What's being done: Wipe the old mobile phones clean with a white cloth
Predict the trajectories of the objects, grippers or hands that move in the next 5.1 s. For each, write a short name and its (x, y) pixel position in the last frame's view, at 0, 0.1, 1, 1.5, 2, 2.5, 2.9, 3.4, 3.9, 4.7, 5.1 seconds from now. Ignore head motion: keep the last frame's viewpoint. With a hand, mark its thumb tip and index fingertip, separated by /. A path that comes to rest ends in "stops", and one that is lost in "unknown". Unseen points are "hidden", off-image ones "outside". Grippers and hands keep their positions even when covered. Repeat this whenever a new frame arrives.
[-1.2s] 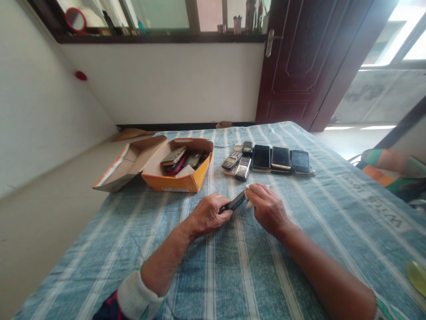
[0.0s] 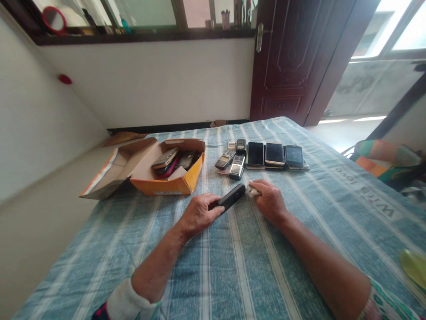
black keypad mobile phone: (230, 197) (229, 197) (227, 197) (232, 203) (230, 203) (230, 205) (226, 208) (222, 209) (225, 209) (227, 212) (224, 210)
small white cloth: (253, 191) (253, 191) (251, 194) (247, 197) (237, 205) (238, 203) (229, 200) (227, 202) (230, 210) (235, 217) (227, 205)
left hand: (222, 209)/(225, 208) (221, 206)/(223, 204) (224, 212)/(223, 201) (221, 215)/(227, 196) (222, 216)/(227, 195) (224, 216)/(228, 197) (226, 216)/(232, 194) (226, 219)/(229, 195) (228, 219)/(230, 197) stops
right hand: (257, 191)/(246, 187) (257, 191)/(246, 187) (255, 193)/(244, 190) (253, 195)/(241, 191) (238, 207)/(238, 215) (239, 203)/(238, 209) (227, 212)/(228, 215) (227, 212)/(227, 217) (231, 219)/(231, 227) (236, 211)/(230, 217) (229, 217)/(228, 225)

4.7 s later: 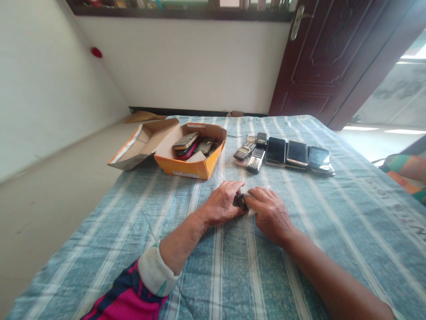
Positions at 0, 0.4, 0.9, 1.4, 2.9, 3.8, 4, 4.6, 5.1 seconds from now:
black keypad mobile phone: (242, 201) (239, 198) (238, 199) (250, 198) (252, 197) (253, 194) (247, 196) (255, 199) (255, 200)
small white cloth: (250, 207) (243, 194) (244, 194) (263, 195) (267, 196) (273, 189) (258, 196) (281, 190) (281, 191)
left hand: (242, 209)/(247, 188) (242, 207)/(248, 189) (241, 208)/(248, 188) (239, 208)/(246, 188) (240, 208)/(247, 189) (246, 206)/(245, 199) (246, 204)/(244, 201) (237, 203)/(249, 191) (237, 201)/(251, 189)
right hand: (252, 202)/(244, 206) (244, 206)/(242, 213) (245, 207)/(242, 212) (269, 194)/(260, 194) (274, 197)/(263, 196) (280, 191)/(268, 183) (264, 199)/(251, 196) (285, 191)/(274, 186) (285, 192)/(274, 187)

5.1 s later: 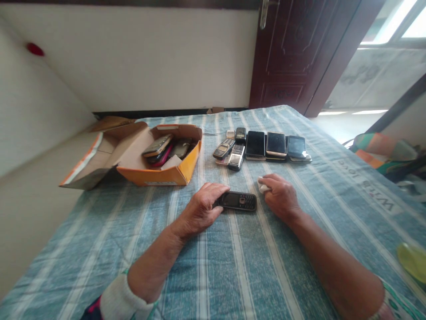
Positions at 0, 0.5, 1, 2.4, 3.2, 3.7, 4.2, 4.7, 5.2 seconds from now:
small white cloth: (263, 187) (262, 187) (262, 187) (252, 193) stops
left hand: (219, 206)/(232, 190) (220, 205)/(231, 191) (220, 206)/(230, 191) (233, 213)/(238, 193) (235, 203)/(243, 199) stops

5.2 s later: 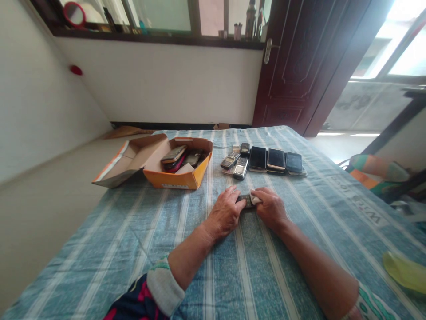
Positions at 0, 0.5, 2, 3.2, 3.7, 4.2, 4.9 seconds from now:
black keypad mobile phone: (246, 200) (243, 197) (234, 190) (234, 191) (233, 193) stops
small white cloth: (255, 199) (259, 195) (257, 193) (256, 194) (252, 196) (242, 198) (248, 193)
left hand: (240, 207)/(245, 205) (238, 203)/(240, 200) (226, 196)/(227, 188) (227, 200)/(225, 194) (229, 202)/(224, 199) (230, 203)/(226, 201) (230, 204)/(229, 198)
right hand: (260, 200)/(249, 196) (262, 196)/(252, 192) (262, 196)/(250, 189) (261, 197)/(250, 191) (256, 198)/(246, 193) (246, 198)/(238, 197) (254, 192)/(243, 188)

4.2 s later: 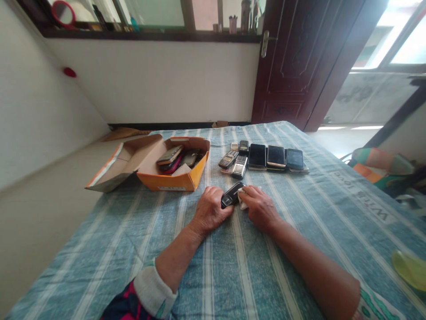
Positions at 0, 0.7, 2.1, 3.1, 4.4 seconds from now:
small white cloth: (242, 199) (248, 193) (254, 195) (258, 190) (246, 198)
right hand: (246, 199)/(238, 198) (254, 193)/(243, 188) (258, 195)/(251, 197) (264, 191)/(253, 187) (250, 201)/(240, 196)

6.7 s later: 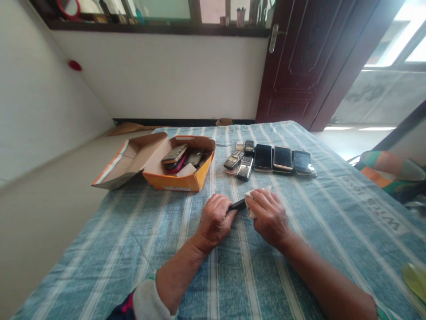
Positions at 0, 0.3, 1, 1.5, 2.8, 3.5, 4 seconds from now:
black keypad mobile phone: (238, 205) (232, 207) (231, 207) (240, 203) (243, 199) (247, 199) (246, 199)
small white cloth: (249, 203) (238, 210) (238, 209) (254, 200) (249, 194) (257, 198) (255, 200)
left hand: (235, 207)/(234, 211) (233, 208)/(235, 211) (233, 207)/(234, 210) (234, 207)/(233, 208) (245, 198)/(246, 202) (245, 202)/(245, 204) (244, 201)/(243, 203)
right hand: (253, 204)/(244, 200) (241, 212)/(234, 211) (242, 210)/(234, 209) (258, 197)/(249, 194) (251, 198)/(245, 197) (263, 195)/(253, 192) (262, 197)/(252, 193)

